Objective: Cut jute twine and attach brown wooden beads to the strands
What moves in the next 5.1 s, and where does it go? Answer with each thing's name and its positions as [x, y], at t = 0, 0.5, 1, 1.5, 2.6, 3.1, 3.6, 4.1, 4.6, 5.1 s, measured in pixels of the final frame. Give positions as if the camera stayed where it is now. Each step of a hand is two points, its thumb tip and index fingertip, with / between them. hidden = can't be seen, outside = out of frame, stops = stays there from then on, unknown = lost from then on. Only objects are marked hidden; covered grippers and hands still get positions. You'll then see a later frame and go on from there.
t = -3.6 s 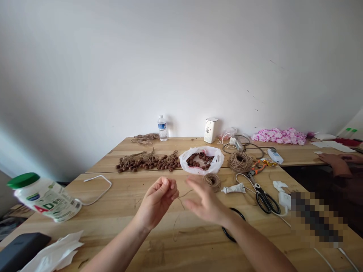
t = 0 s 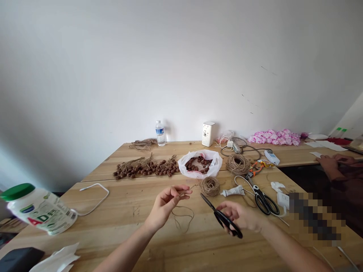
all-black scissors: [222, 218] [202, 224] [202, 228] [203, 230] [206, 225] [228, 234] [235, 227] stops
jute twine strands: [182, 214] [180, 215] [180, 217] [181, 218] [182, 220] [182, 216] [182, 217] [186, 220] [185, 219] [180, 221]
left hand: [180, 195]/[177, 200] [179, 197]/[178, 202] [181, 199]/[179, 205] [182, 203]/[181, 208] [184, 200]/[181, 205] [182, 194]/[181, 196] [187, 196]/[187, 197] [189, 200]/[189, 204] [190, 203]/[192, 206] [177, 198]/[179, 197]
right hand: [228, 232]/[216, 211] [210, 233]/[192, 222] [205, 237]/[191, 227] [208, 234]/[190, 229] [198, 223]/[196, 216] [216, 214]/[215, 214] [191, 200]/[189, 202] [189, 197]/[189, 200] [189, 198]/[189, 199] [182, 205]/[169, 204]

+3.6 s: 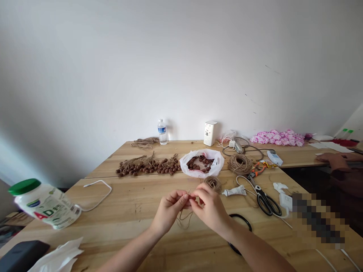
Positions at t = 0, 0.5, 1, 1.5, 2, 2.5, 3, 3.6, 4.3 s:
jute twine strands: [184, 216] [188, 219] [187, 219] [182, 220] [158, 185] [156, 186] [168, 194] [175, 206] [177, 228]
left hand: [190, 196]/[189, 197] [191, 200]/[191, 203] [193, 202]/[194, 205] [180, 198]/[181, 197] [115, 167]/[112, 166] [106, 173]/[103, 173] [147, 172]/[132, 165] [178, 195]/[183, 184] [193, 204]/[187, 209]
right hand: [193, 200]/[191, 201] [191, 197]/[191, 200] [191, 198]/[191, 199] [184, 205]/[171, 203] [190, 195]/[187, 200] [199, 192]/[197, 194] [199, 198]/[197, 203] [194, 207]/[192, 211] [198, 202]/[189, 193]

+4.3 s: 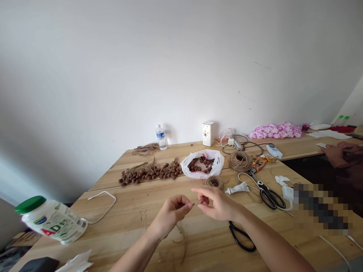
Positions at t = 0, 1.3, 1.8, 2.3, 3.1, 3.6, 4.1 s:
all-black scissors: [238, 233] [212, 240] [202, 235] [218, 231] [235, 227] [261, 227] [261, 224]
jute twine strands: [181, 229] [178, 236] [179, 245] [180, 244] [180, 237] stops
left hand: [195, 204]/[190, 210] [186, 198]/[186, 203] [191, 208]/[190, 213] [191, 207]/[189, 212] [186, 193]/[186, 198] [185, 191]/[185, 196] [189, 193]/[189, 199]
right hand: [200, 201]/[190, 194] [215, 244]/[198, 236] [198, 228]/[188, 223] unknown

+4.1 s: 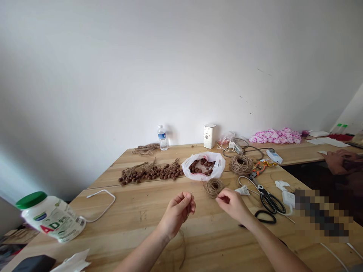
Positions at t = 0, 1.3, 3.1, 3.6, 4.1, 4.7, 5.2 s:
jute twine strands: [183, 237] [184, 241] [161, 191] [164, 202] [171, 213] [165, 208] [179, 209]
left hand: [191, 195]/[191, 201] [203, 216]/[202, 215] [108, 172]/[101, 176] unknown
right hand: [218, 198]/[219, 203] [197, 221]/[205, 222] [206, 198]/[204, 204] [204, 203]/[203, 208] [203, 207]/[203, 212] [203, 210]/[202, 214] [222, 184]/[220, 186]

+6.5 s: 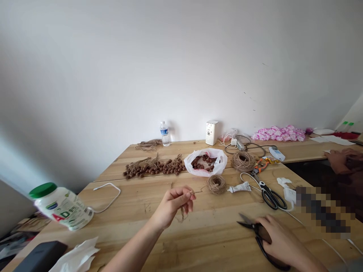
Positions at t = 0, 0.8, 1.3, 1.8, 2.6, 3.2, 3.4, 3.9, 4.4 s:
all-black scissors: [261, 236] [220, 235] [218, 231] [220, 232] [266, 218] stops
jute twine strands: [183, 215] [188, 211] [175, 200] [176, 201] [189, 212] [189, 208] [189, 208] [193, 208] [194, 209]
left hand: [192, 194]/[194, 202] [195, 196]/[198, 204] [203, 206]/[204, 218] [204, 208]/[206, 217] [194, 194]/[197, 195] [191, 189]/[195, 188] [190, 188]/[193, 187] [193, 192]/[196, 189] [193, 192]/[194, 192]
right hand: [269, 240]/[255, 224] [212, 234]/[203, 228] [206, 224]/[201, 222] [206, 223]/[203, 226] [234, 206]/[230, 202] [196, 193]/[195, 198] [196, 192]/[195, 195] [194, 190]/[194, 196] unknown

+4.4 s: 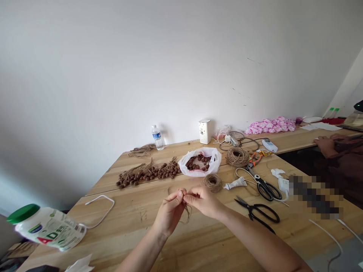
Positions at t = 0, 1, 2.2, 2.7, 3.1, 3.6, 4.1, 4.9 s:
all-black scissors: [257, 212] [257, 212] [257, 212] [257, 212] [257, 212] [249, 212] [238, 226] [202, 221]
jute twine strands: [187, 212] [168, 200] [164, 200] [177, 223] [174, 223] [172, 223] [174, 225] [185, 220]
left hand: [185, 194]/[186, 194] [143, 177]/[142, 178] [144, 187]/[134, 184] [196, 198]/[198, 196] [192, 198]/[189, 204] [190, 194]/[188, 199] [189, 194]/[190, 200] [187, 196]/[189, 203]

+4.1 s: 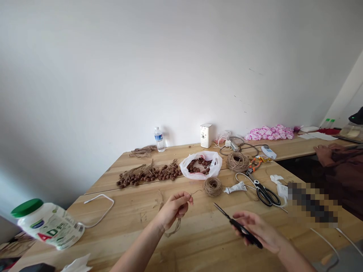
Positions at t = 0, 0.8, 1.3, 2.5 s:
all-black scissors: [239, 227] [207, 219] hidden [253, 216]
jute twine strands: [176, 224] [187, 220] [188, 220] [184, 219]
right hand: [240, 224]/[232, 216] [204, 214]/[196, 212] unknown

